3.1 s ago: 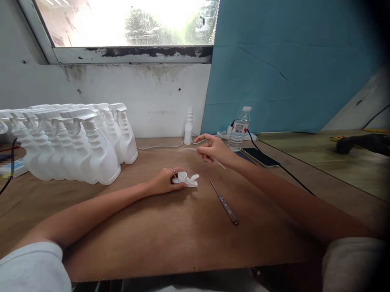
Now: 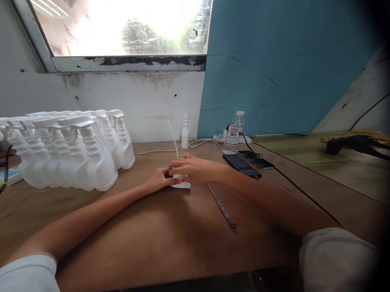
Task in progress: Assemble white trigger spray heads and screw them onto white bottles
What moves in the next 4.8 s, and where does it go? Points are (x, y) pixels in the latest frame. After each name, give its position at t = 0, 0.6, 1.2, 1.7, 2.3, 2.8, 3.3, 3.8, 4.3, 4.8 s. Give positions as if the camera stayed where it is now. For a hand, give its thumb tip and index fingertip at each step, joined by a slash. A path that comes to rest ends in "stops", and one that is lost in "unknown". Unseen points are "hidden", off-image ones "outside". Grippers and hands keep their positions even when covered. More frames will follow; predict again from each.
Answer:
white trigger spray head: (181, 182) (225, 90) (272, 53) (336, 27) (313, 30) (229, 81) (190, 117) stops
white plastic bottle: (185, 133) (185, 133) (183, 148) (186, 155) (193, 157) (191, 157) (190, 159) (188, 161) stops
thin white dip tube: (174, 141) (204, 132) (245, 119) (247, 95) (250, 103) (219, 116) hidden hidden hidden hidden
left hand: (183, 181)/(178, 179) (191, 152)/(189, 140) (181, 172)/(182, 162) (178, 183)/(181, 173) (178, 184)/(183, 175) (178, 184)/(187, 171) (178, 187)/(188, 174) (173, 186)/(182, 179) (172, 180)/(173, 172) (176, 119)/(172, 107)
right hand: (181, 177)/(176, 178) (231, 95)/(222, 97) (281, 60)/(257, 74) (331, 40)/(307, 42) (317, 40)/(283, 52) (230, 92)/(223, 92) (197, 123)/(190, 127) (195, 125)/(188, 129) stops

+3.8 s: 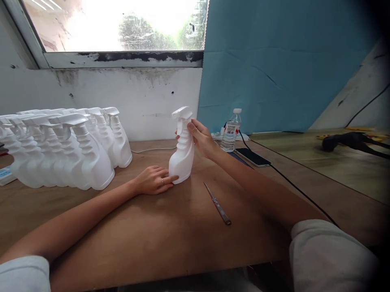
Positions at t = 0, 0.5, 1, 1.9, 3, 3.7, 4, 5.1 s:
left hand: (169, 184)/(177, 177) (168, 178)/(169, 170) (170, 117)/(166, 104) (172, 114)/(176, 111) (172, 114)/(177, 113) (172, 114)/(176, 113) (175, 115)/(180, 115) (139, 98)/(142, 97)
right hand: (189, 123)/(183, 126) (190, 122)/(182, 123) (188, 123)/(182, 124) (176, 130)/(175, 122) (174, 127)/(174, 127) (173, 129)/(175, 129) (175, 137)/(173, 133) (172, 137)/(165, 133)

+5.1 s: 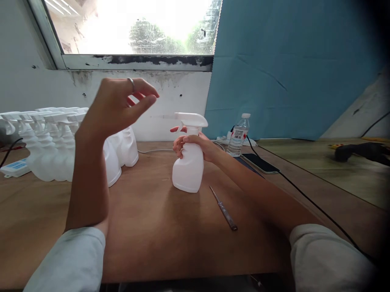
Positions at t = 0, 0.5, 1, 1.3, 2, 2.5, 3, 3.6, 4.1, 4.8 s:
left hand: (156, 100)/(158, 99) (170, 119)/(176, 115) (173, 121)/(176, 116) (175, 122)/(178, 116) (174, 119)/(176, 118) (178, 115)/(172, 131) (175, 109)/(176, 125) (166, 131)/(158, 138) (167, 138)/(162, 142) (176, 119)/(171, 125)
right hand: (183, 139)/(175, 135) (184, 141)/(176, 135) (184, 141)/(176, 136) (184, 141)/(180, 140) (184, 142)/(180, 139) (184, 142)/(183, 141) (185, 141)/(183, 143) (185, 141)/(180, 140) (182, 143)/(180, 144) (181, 141)/(177, 139)

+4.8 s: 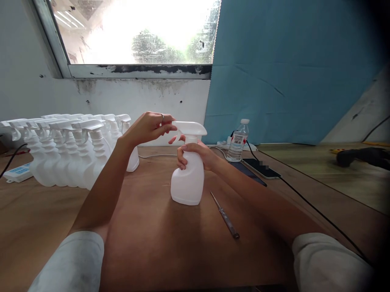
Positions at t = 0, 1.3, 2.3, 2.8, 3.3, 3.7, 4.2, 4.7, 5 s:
left hand: (176, 126)/(171, 132) (160, 118)/(160, 125) (173, 127)/(174, 127) (177, 125)/(173, 137) (168, 121)/(170, 126) (175, 127)/(177, 131) (174, 127)/(176, 130) (176, 131)/(173, 123) (175, 131)/(174, 123)

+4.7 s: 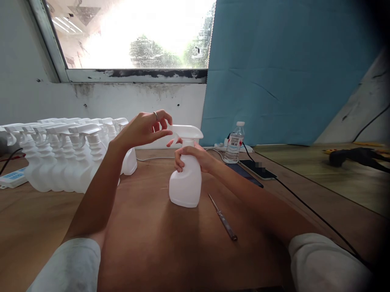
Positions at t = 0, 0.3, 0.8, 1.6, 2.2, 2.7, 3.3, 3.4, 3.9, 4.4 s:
white trigger spray head: (188, 133) (188, 133) (187, 133) (188, 133) (158, 132) (116, 130) (106, 130) (105, 130) (106, 130) (119, 130)
white plastic bottle: (186, 182) (186, 182) (185, 182) (186, 182) (161, 177) (126, 173) (117, 172) (116, 171) (117, 173) (115, 177)
left hand: (173, 134)/(170, 126) (172, 134)/(171, 127) (171, 134)/(172, 127) (174, 130)/(173, 129) (150, 133)/(138, 138) (111, 131)/(100, 136) (104, 130)/(88, 136) (103, 129)/(85, 138) (99, 133)/(81, 141) (113, 127)/(106, 133)
right hand: (179, 152)/(174, 148) (179, 151)/(174, 149) (179, 151)/(174, 147) (180, 152)/(176, 152) (182, 156)/(175, 146) (207, 201)/(215, 201) (198, 189)/(203, 195) (197, 189)/(203, 195) (198, 189)/(203, 195) (196, 186)/(203, 194)

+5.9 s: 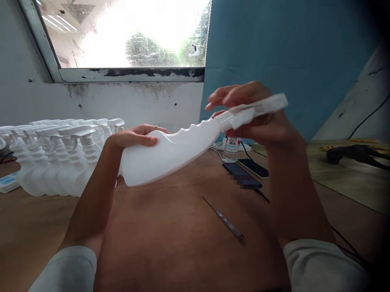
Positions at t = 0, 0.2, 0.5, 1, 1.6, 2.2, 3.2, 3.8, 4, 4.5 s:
white trigger spray head: (253, 112) (245, 106) (281, 106) (360, 74) (323, 78) (189, 163) (172, 174) (174, 176) (173, 175) hidden
white plastic bottle: (166, 154) (169, 155) (156, 157) (169, 137) (176, 137) stops
thin white dip tube: hidden hidden (226, 122) (262, 82) (244, 89) hidden (211, 179) (210, 183) (211, 182) (219, 186)
left hand: (161, 141)/(172, 138) (163, 144)/(174, 139) (158, 144)/(166, 145) (170, 139)/(165, 135) (177, 143)/(173, 141) (183, 172)/(180, 164) (179, 167)/(179, 167) (183, 169)/(177, 166) (181, 167)/(174, 165) unknown
right hand: (230, 137)/(227, 110) (219, 132)/(213, 115) (253, 117)/(260, 117) (310, 80)/(335, 77) (281, 91)/(300, 84) (189, 166)/(190, 165) (181, 178)/(182, 181) (181, 180)/(180, 181) (180, 179)/(178, 180) (205, 174)/(201, 168)

